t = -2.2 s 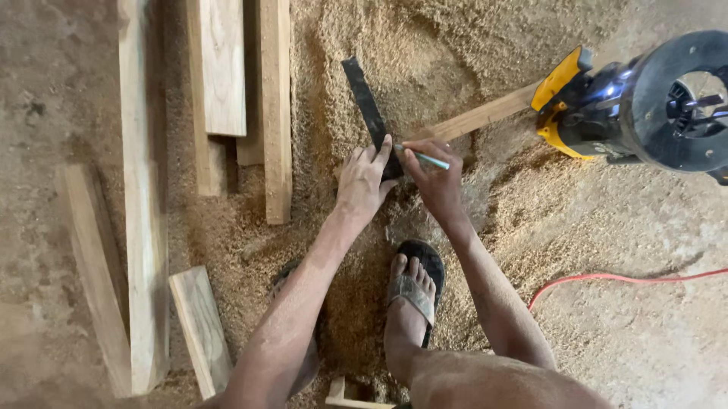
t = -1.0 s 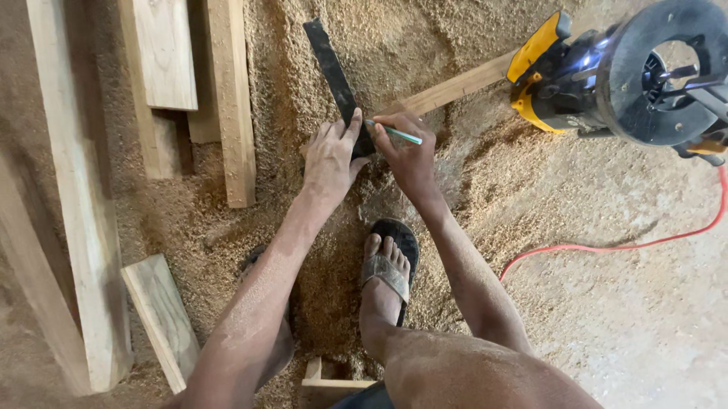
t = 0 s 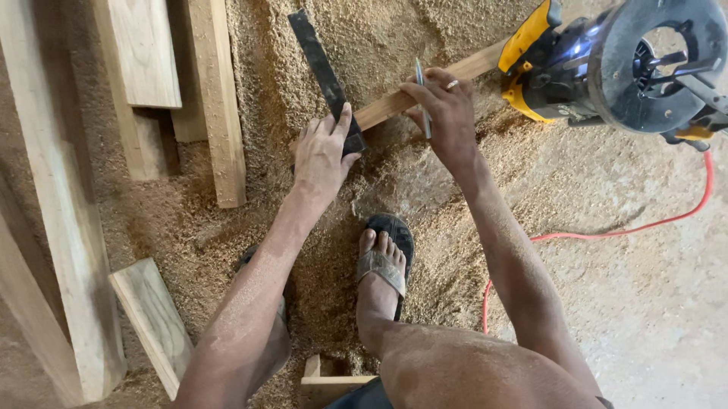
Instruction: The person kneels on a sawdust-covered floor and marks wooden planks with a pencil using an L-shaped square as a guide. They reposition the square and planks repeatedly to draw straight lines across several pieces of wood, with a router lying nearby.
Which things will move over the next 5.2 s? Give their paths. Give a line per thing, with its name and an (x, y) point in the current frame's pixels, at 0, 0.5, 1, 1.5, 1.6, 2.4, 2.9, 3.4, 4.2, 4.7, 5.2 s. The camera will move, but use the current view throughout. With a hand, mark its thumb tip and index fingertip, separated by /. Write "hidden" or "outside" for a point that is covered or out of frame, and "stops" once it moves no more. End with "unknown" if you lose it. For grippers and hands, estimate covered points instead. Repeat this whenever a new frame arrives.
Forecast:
black L-shaped try square: (325, 77) (331, 78) (375, 71) (420, 79) (420, 76) (449, 68) (453, 62) (449, 60) (444, 56) (450, 60) (456, 52)
light teal pencil: (423, 100) (420, 102) (441, 103) (485, 112) (487, 130) (492, 151) (538, 130) (535, 120) (491, 142) (521, 155) (542, 115)
long narrow wooden strip: (403, 100) (408, 97) (428, 99) (468, 102) (494, 90) stops
left hand: (356, 162)/(343, 107) (362, 160)/(350, 101) (401, 150)/(393, 94) (440, 157)/(435, 103) (439, 157)/(436, 101) (463, 150)/(468, 91) (468, 150)/(470, 88) (470, 147)/(469, 86) (459, 142)/(464, 79) (471, 147)/(469, 84) (474, 147)/(471, 82)
right hand: (402, 109)/(403, 83) (401, 113)/(401, 89) (423, 113)/(423, 90) (466, 123)/(471, 99) (468, 130)/(474, 110) (480, 131)/(465, 132) (533, 118)/(517, 106) (519, 101)/(507, 92) (474, 123)/(465, 121) (520, 130)/(495, 123) (532, 101)/(522, 88)

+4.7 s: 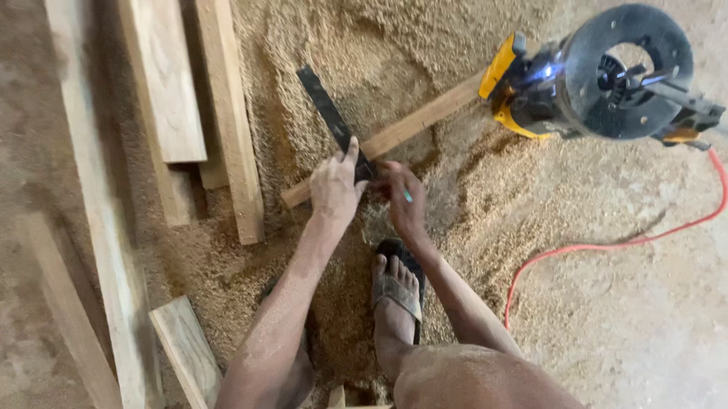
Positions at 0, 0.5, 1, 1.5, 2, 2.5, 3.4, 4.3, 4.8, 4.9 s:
black L-shaped try square: (332, 118) (331, 113) (333, 115) (334, 111) (331, 114) (331, 112) (339, 104) (325, 112) stops
light teal pencil: (404, 189) (396, 157) (392, 174) (395, 169) (395, 173) (397, 150) (389, 172) (394, 148) (381, 145) (380, 146)
left hand: (366, 185)/(351, 135) (364, 185)/(348, 134) (359, 188)/(350, 135) (362, 186)/(352, 132) (358, 185)/(351, 136) (366, 187)/(349, 135) (365, 174)/(357, 119) (358, 181)/(345, 130) stops
right hand: (395, 169)/(381, 163) (384, 147)/(375, 137) (383, 160)/(371, 149) (386, 160)/(375, 147) (386, 162)/(373, 155) (381, 141)/(371, 129) (371, 157)/(366, 154) (377, 143)/(374, 136) (361, 143)/(361, 135) (360, 143)/(361, 134)

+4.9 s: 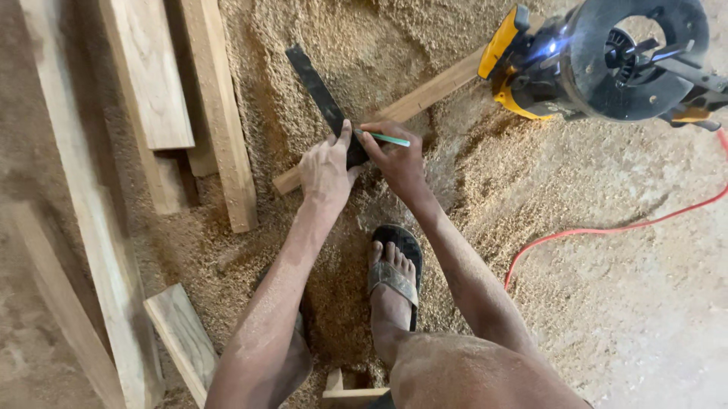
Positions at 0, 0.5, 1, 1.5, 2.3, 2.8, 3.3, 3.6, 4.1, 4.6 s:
black L-shaped try square: (325, 102) (319, 103) (314, 105) (313, 106) (276, 104) (285, 106) (357, 158) (348, 140) (315, 60) (330, 19)
light teal pencil: (384, 137) (390, 155) (373, 140) (421, 174) (363, 112) (340, 182) (411, 221) (403, 205) (379, 129) (383, 90)
long narrow wooden strip: (383, 120) (383, 120) (383, 120) (383, 120) (365, 125) stops
left hand: (359, 173)/(344, 120) (350, 175)/(338, 123) (351, 175)/(334, 123) (350, 177)/(334, 127) (313, 173)/(296, 122) (312, 176)/(293, 120) (275, 259)/(255, 206) (302, 236)/(285, 184) (352, 126)/(323, 60) (358, 77)/(344, 20)
right hand: (363, 135)/(364, 126) (369, 149)/(368, 144) (352, 138)/(353, 131) (395, 149)/(391, 144) (347, 122)/(338, 103) (314, 164)/(318, 164) (389, 207)/(386, 207) (382, 191)/(380, 192) (358, 116)/(353, 116) (363, 73)/(360, 77)

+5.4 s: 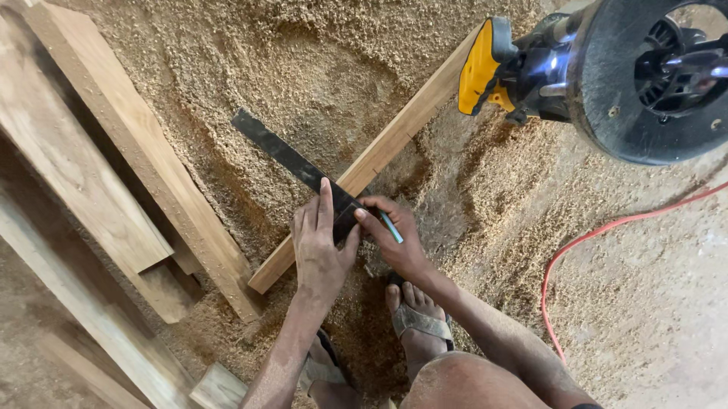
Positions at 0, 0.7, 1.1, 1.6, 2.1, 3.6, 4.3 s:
black L-shaped try square: (298, 166) (309, 176) (308, 184) (302, 185) (292, 184) (287, 181) (311, 185)
light teal pencil: (389, 225) (393, 234) (429, 261) (391, 224) (371, 225) (382, 235) (401, 257)
left hand: (355, 227)/(322, 182) (361, 237)/(326, 191) (368, 236)/(328, 196) (364, 242)/(326, 203) (354, 245)/(317, 204) (350, 243)/(312, 203) (351, 284)/(281, 223)
right hand: (360, 213)/(352, 210) (366, 225)/(360, 220) (413, 233)/(395, 214) (366, 216)/(362, 207) (349, 218)/(343, 210) (359, 226)/(357, 220) (370, 236)/(364, 249)

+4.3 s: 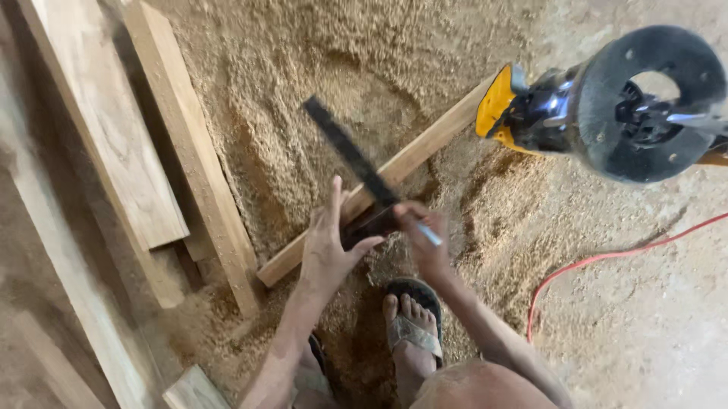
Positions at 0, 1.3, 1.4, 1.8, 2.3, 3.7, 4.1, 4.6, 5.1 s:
black L-shaped try square: (355, 158) (386, 133) (390, 134) (396, 141) (389, 145) (381, 140) (378, 142) (375, 139) (369, 137)
light teal pencil: (425, 231) (448, 198) (452, 198) (461, 205) (495, 222) (453, 185) (467, 211) (452, 180) (458, 212)
left hand: (383, 244)/(331, 180) (423, 195)/(402, 142) (425, 197)/(405, 145) (427, 208)/(408, 155) (431, 211)/(402, 162) (423, 210)/(396, 160) (420, 209)/(393, 158) (418, 209)/(392, 158) (411, 207)/(384, 156)
right hand: (401, 208)/(391, 222) (424, 177)/(417, 185) (427, 176)/(419, 185) (436, 185)/(426, 196) (478, 192)/(458, 187) (432, 171)/(432, 166) (446, 200)/(446, 198) (432, 168)/(430, 164) (442, 188)/(427, 189)

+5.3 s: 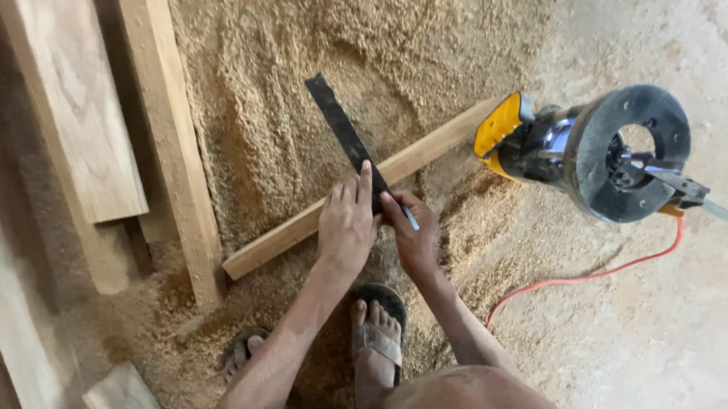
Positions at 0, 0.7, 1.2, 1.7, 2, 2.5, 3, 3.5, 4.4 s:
black L-shaped try square: (349, 139) (376, 252) (357, 314) (301, 279) (294, 265) (295, 260) (309, 267) (303, 267) (297, 256)
light teal pencil: (407, 214) (435, 333) (419, 384) (364, 332) (359, 319) (363, 319) (381, 322) (376, 315) (409, 328)
long narrow wooden strip: (369, 182) (326, 238) (284, 308) (291, 299) stops
left hand: (382, 219)/(361, 160) (277, 300)/(270, 291) (254, 387)/(242, 347) (339, 350)/(296, 302) (335, 323)/(296, 281) (331, 320)/(305, 278) (345, 327)/(316, 281) (344, 328)/(315, 283) (342, 321)/(307, 276)
right hand: (386, 201)/(378, 202) (416, 310)/(406, 308) (397, 366)/(390, 370) (340, 323)/(333, 322) (336, 309)/(328, 309) (348, 305)/(335, 302) (367, 316)/(362, 300) (360, 311)/(355, 296) (390, 308)/(377, 297)

